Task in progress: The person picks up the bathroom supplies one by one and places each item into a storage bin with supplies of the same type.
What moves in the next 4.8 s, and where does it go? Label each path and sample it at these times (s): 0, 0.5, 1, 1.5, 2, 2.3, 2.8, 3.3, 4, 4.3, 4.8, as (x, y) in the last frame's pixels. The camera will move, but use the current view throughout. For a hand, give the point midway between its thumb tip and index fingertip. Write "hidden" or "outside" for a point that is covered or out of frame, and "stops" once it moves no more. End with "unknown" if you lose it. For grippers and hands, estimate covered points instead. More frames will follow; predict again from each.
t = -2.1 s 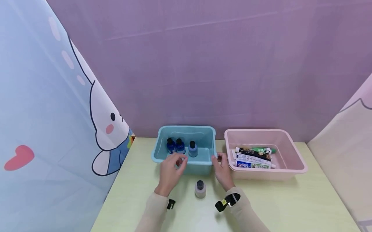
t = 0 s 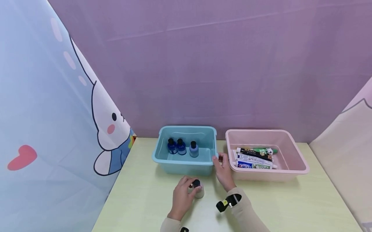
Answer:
pale pink bottle with black cap: (198, 189) (195, 186) (194, 182) (194, 180) (193, 177) (191, 175) (190, 172) (188, 168) (185, 164) (183, 161) (180, 155)
left hand: (199, 184) (196, 179) (195, 175) (194, 174) (193, 171) (192, 169) (190, 165) (188, 161) (184, 156) (182, 154) (179, 148)

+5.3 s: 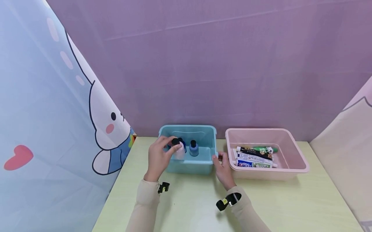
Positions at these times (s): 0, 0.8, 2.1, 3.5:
pale pink bottle with black cap: (178, 150) (178, 147) (174, 146) (169, 154)
left hand: (178, 143) (178, 140) (175, 141) (166, 135)

